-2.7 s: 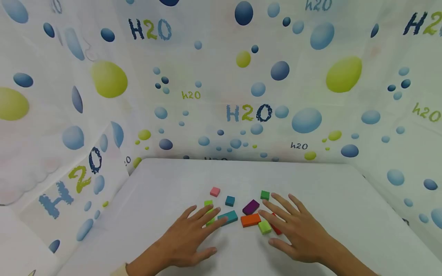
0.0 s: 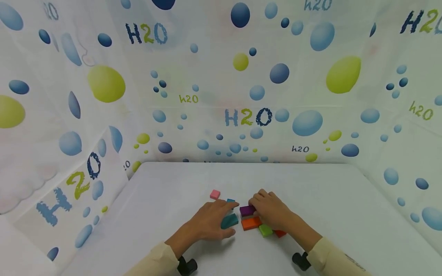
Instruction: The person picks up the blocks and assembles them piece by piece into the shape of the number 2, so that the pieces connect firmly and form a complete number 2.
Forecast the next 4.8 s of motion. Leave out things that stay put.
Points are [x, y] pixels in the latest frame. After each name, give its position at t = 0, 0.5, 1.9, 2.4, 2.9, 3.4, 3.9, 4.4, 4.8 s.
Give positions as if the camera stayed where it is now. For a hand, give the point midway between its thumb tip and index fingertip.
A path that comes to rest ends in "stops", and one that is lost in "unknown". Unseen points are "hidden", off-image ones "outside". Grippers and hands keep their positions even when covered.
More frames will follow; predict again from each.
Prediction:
purple rectangular block: [248, 210] [248, 224] [252, 255] [252, 257] [250, 261] stops
left hand: [232, 218] [229, 230] [228, 258] [226, 262] [218, 249] [202, 231] [204, 220] [200, 219] [199, 219]
right hand: [246, 210] [246, 224] [251, 259] [248, 260] [230, 243] [214, 236] [213, 232] [205, 227] [204, 226]

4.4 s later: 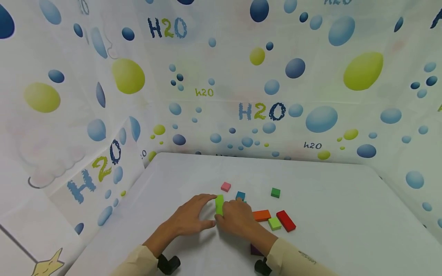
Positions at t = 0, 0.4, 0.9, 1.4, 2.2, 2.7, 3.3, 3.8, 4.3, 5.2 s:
long lime green block: [220, 205] [218, 205] [218, 208] [226, 220] [231, 239] [235, 242] [237, 245] stops
left hand: [211, 209] [210, 209] [210, 209] [217, 218] [222, 236] [224, 235] [225, 231] [226, 232] [228, 230] [240, 225]
right hand: [216, 217] [215, 216] [219, 217] [227, 227] [232, 242] [237, 245] [239, 249] [241, 250] [248, 236] [271, 218]

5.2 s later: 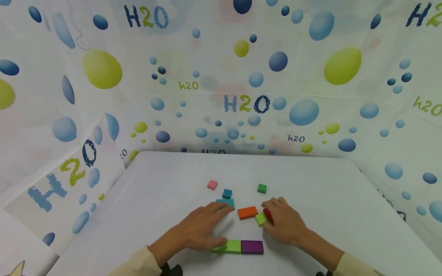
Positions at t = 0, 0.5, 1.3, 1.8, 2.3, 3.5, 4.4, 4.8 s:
red rectangular block: [269, 215] [272, 215] [271, 206] [258, 207] [245, 214] [225, 229] [224, 230] [229, 227]
left hand: [226, 224] [231, 223] [229, 220] [223, 220] [217, 222] [210, 230] [214, 235] [219, 241]
right hand: [257, 214] [267, 215] [270, 208] [255, 209] [242, 214] [222, 227] [224, 224] [230, 217]

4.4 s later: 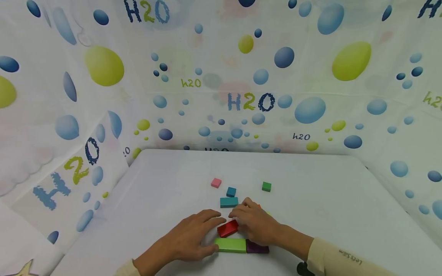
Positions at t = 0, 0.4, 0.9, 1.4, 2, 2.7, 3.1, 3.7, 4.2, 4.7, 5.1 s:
orange rectangular block: hidden hidden [250, 211] [252, 212] [250, 216] [247, 219] stops
left hand: [218, 234] [223, 241] [227, 248] stops
right hand: [228, 223] [234, 216] [241, 213] [246, 213] [243, 217] [241, 219] [239, 221] [238, 221] [249, 221] [260, 220] [263, 220]

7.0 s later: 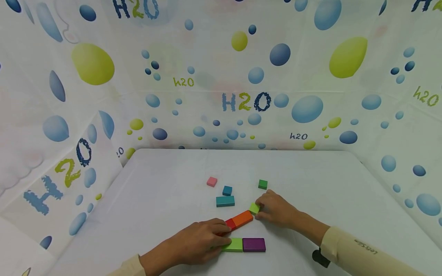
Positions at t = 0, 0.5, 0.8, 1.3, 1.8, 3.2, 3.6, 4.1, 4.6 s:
small dark green block: [262, 184] [262, 184] [262, 184] [262, 184] [262, 184] [259, 189] [256, 192] [255, 196] [256, 199]
right hand: [250, 212] [250, 212] [253, 208] [256, 196] [258, 187] [257, 189] [253, 193] [251, 197] [252, 199]

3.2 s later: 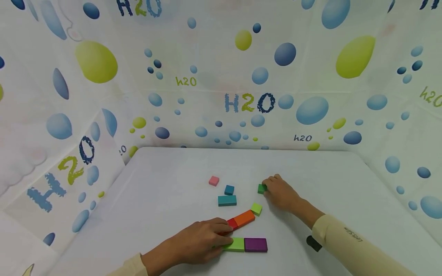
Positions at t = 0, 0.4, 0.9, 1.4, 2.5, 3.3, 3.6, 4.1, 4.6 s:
small dark green block: [262, 189] [259, 192] [257, 196] [258, 198] [257, 199] [256, 199] hidden hidden hidden
right hand: [259, 189] [255, 193] [253, 197] [254, 199] [254, 198] [246, 190] [239, 190] [226, 190] [226, 192]

